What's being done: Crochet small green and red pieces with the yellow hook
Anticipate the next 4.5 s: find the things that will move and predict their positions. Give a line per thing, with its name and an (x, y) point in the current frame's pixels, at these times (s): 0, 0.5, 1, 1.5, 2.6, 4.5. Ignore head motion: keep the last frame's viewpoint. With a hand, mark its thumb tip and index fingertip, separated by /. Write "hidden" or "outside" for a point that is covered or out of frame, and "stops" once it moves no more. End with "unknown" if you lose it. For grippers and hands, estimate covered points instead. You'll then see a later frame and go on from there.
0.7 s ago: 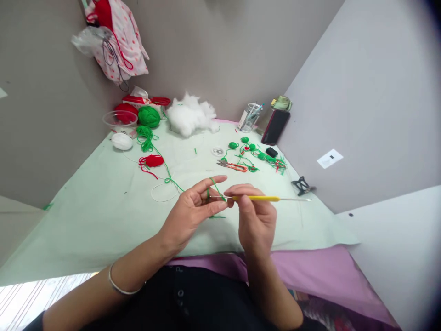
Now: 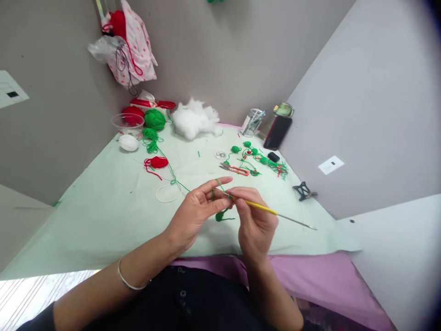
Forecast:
yellow crochet hook: (262, 208) (277, 193) (253, 223) (273, 208) (266, 169) (257, 171)
green crochet piece with chain stem: (221, 211) (236, 201) (215, 213) (216, 214) (249, 195) (261, 196)
left hand: (233, 200)/(233, 178) (226, 185)/(235, 173) (234, 191)/(234, 176) (233, 195)/(234, 181) (235, 206)/(236, 185) (234, 147)/(233, 143)
right hand: (244, 195)/(237, 193) (252, 186)/(244, 183) (238, 199)/(233, 191) (246, 196)/(241, 191) (262, 166)/(255, 167) (252, 177)/(243, 183)

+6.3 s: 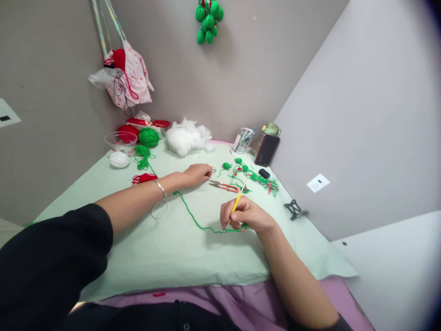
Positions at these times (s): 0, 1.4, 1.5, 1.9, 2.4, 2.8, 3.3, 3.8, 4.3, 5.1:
yellow crochet hook: (236, 204) (251, 226) (251, 227) (253, 229) (262, 244) (254, 247) (253, 248) (244, 264) (262, 230) (265, 251)
green crochet piece with chain stem: (242, 227) (223, 234) (224, 234) (224, 236) (228, 234) (223, 230) (222, 230) (211, 223) (229, 232) (232, 227)
small green crochet leaf: hidden (217, 214) (218, 213) (216, 209) (211, 212) (211, 214) (211, 217) (209, 220) (225, 220) (228, 220)
right hand: (230, 217)/(224, 223) (230, 215)/(224, 213) (229, 216)/(222, 213) (232, 215)/(225, 212) (235, 226)/(229, 218) (227, 229)/(219, 221) (226, 229)/(218, 224) (221, 237)/(208, 231) (239, 220)/(232, 217) (240, 226)/(236, 219)

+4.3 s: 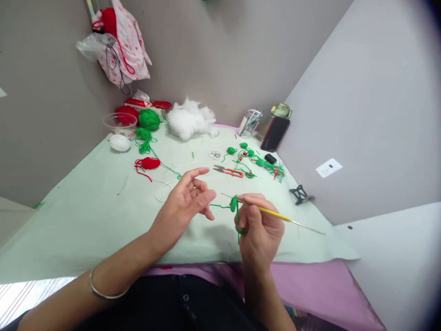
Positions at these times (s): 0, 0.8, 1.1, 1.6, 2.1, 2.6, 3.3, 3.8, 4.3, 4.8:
yellow crochet hook: (273, 213) (276, 233) (275, 239) (259, 244) (280, 215) (271, 212) (282, 218) (272, 222) (270, 220) (274, 214)
green crochet piece with chain stem: (237, 214) (241, 209) (240, 209) (236, 206) (225, 209) (231, 211) (223, 212) (231, 209) (227, 204) (236, 215)
left hand: (220, 192)/(214, 173) (244, 213)/(238, 173) (239, 204)/(235, 173) (236, 197)/(227, 168) (228, 195)/(232, 177) (239, 206)/(240, 185) (231, 204)/(237, 190) (237, 203)/(239, 187) (237, 202)/(233, 178) (240, 205)/(240, 185)
right hand: (248, 203)/(241, 200) (249, 209)/(246, 202) (249, 212)/(245, 202) (239, 212)/(238, 202) (260, 207)/(251, 203) (250, 205)/(242, 200) (263, 210)/(254, 205) (243, 210)/(235, 202) (248, 207)/(240, 201) (249, 204)/(243, 199)

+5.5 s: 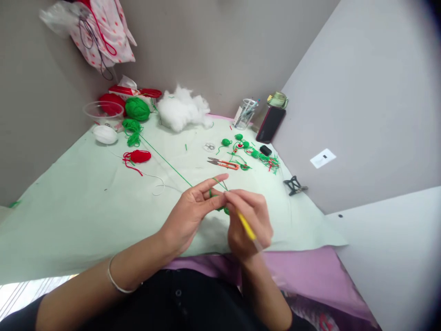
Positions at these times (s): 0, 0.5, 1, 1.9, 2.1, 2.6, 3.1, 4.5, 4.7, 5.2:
yellow crochet hook: (247, 226) (283, 213) (279, 218) (268, 219) (268, 218) (263, 247) (240, 237) (260, 215) (284, 209) (267, 210)
green crochet piece with chain stem: (224, 209) (217, 202) (215, 204) (207, 205) (207, 206) (216, 208) (217, 207) (215, 202) (220, 209) (216, 212)
left hand: (230, 193)/(228, 173) (225, 191)/(221, 187) (228, 191)/(221, 189) (219, 205)/(233, 177) (220, 207)/(232, 171) (230, 201)/(220, 164) (233, 202)/(223, 168) (228, 192)/(223, 166) (230, 193)/(230, 177) (230, 193)/(229, 174)
right hand: (235, 201)/(230, 194) (255, 200)/(246, 197) (251, 203)/(241, 198) (240, 211)/(231, 209) (240, 212)/(231, 210) (237, 216)/(233, 208) (229, 207)/(222, 199) (241, 199)/(235, 193) (251, 199)/(244, 193) (243, 199)/(233, 194)

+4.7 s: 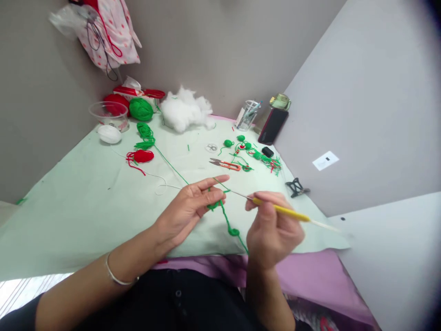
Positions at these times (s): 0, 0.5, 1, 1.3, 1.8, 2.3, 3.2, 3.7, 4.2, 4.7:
yellow crochet hook: (286, 211) (269, 212) (240, 234) (280, 198) (268, 197) (269, 186) (206, 204) (205, 201) (206, 188) (211, 164)
green crochet piece with chain stem: (222, 210) (218, 213) (216, 201) (215, 215) (216, 200) (206, 200) (193, 193) (192, 192) (189, 183) (186, 182)
orange thread snips: (227, 165) (227, 165) (227, 165) hidden hidden hidden (222, 155) (208, 171) (206, 167) hidden
left hand: (232, 194)/(232, 178) (233, 194)/(231, 175) (236, 197)/(230, 171) (237, 198)/(236, 175) (227, 188)/(230, 173) (229, 188)/(229, 174) (208, 180)/(211, 161) (204, 177)/(207, 161) (201, 167)/(197, 155) (202, 171)/(200, 161)
right hand: (253, 200)/(246, 194) (245, 200)/(236, 195) (239, 204)/(232, 197) (265, 192)/(251, 192) (245, 190)/(234, 186) (255, 184)/(245, 185) (230, 161)/(222, 157) (204, 176)/(203, 170) (203, 169)/(206, 159) (199, 163)/(207, 172)

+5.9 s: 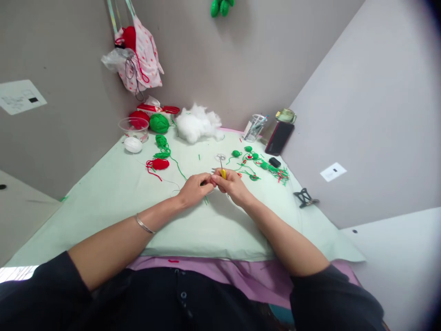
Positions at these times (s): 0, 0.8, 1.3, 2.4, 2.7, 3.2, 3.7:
yellow crochet hook: (223, 173) (224, 182) hidden hidden hidden hidden hidden
green crochet piece with chain stem: (205, 187) (200, 184) (198, 181) (201, 185) (201, 183) (200, 182) (197, 179)
orange thread snips: hidden (224, 165) (215, 174) (215, 174) (215, 174) (217, 171) (215, 180)
left hand: (214, 187)/(212, 189) (207, 169)/(206, 171) (201, 163)/(205, 163) (212, 173)/(208, 176) (210, 171)/(207, 175) (209, 169)/(205, 172) (201, 165)/(197, 168)
right hand: (209, 174)/(217, 184) (226, 172)/(222, 167) (222, 169)/(209, 170) (213, 172)/(210, 179) (214, 171)/(211, 178) (212, 173)/(211, 178) (211, 186)/(210, 187)

